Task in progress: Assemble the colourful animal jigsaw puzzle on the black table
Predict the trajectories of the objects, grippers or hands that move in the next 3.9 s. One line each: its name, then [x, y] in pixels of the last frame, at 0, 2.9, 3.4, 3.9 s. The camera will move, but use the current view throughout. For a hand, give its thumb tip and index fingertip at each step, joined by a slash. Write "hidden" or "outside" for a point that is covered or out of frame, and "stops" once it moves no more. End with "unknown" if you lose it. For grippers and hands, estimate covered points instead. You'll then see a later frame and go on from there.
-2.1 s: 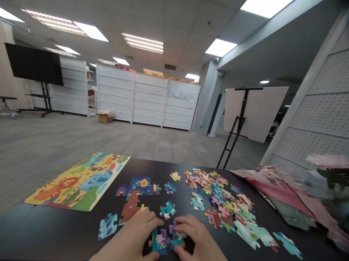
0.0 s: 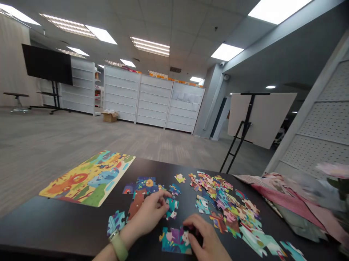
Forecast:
teal puzzle piece with white patch: [172, 208] [169, 218] [169, 218] hidden
purple and teal puzzle piece with pink figure: [170, 240] hidden hidden [167, 229]
right hand: [189, 233]/[184, 229] [183, 189]/[181, 187] [184, 192]/[182, 195] unknown

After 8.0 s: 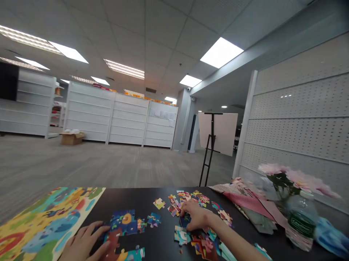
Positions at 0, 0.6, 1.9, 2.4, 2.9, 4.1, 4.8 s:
dark blue puzzle piece: [185, 220] [155, 202] [154, 212] stops
blue and orange puzzle piece: [141, 225] [141, 225] [141, 225] [141, 225] [141, 225] [132, 228] [126, 239]
brown bear puzzle section: [112, 246] [112, 246] [112, 246] [112, 246] [112, 246] [112, 246] outside
right hand: [189, 231]/[182, 217] [153, 205]/[152, 194] [159, 203]/[156, 202] [165, 209]/[158, 208] [195, 226]/[192, 219] [128, 224]/[129, 212] [130, 233]/[128, 231]

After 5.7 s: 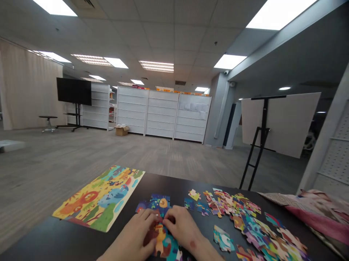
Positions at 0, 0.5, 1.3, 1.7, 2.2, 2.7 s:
brown bear puzzle section: [154, 236] [154, 235] [157, 237] [156, 239] [154, 228] [154, 228]
left hand: [151, 242]/[161, 229] [152, 242]/[164, 224] [157, 249]/[169, 229] outside/[168, 233] outside/[144, 258] unknown
right hand: [166, 221]/[164, 224] [172, 223]/[166, 221] [166, 228]/[163, 225] [168, 228]/[164, 225] [167, 223]/[163, 221] [163, 220]/[161, 218]

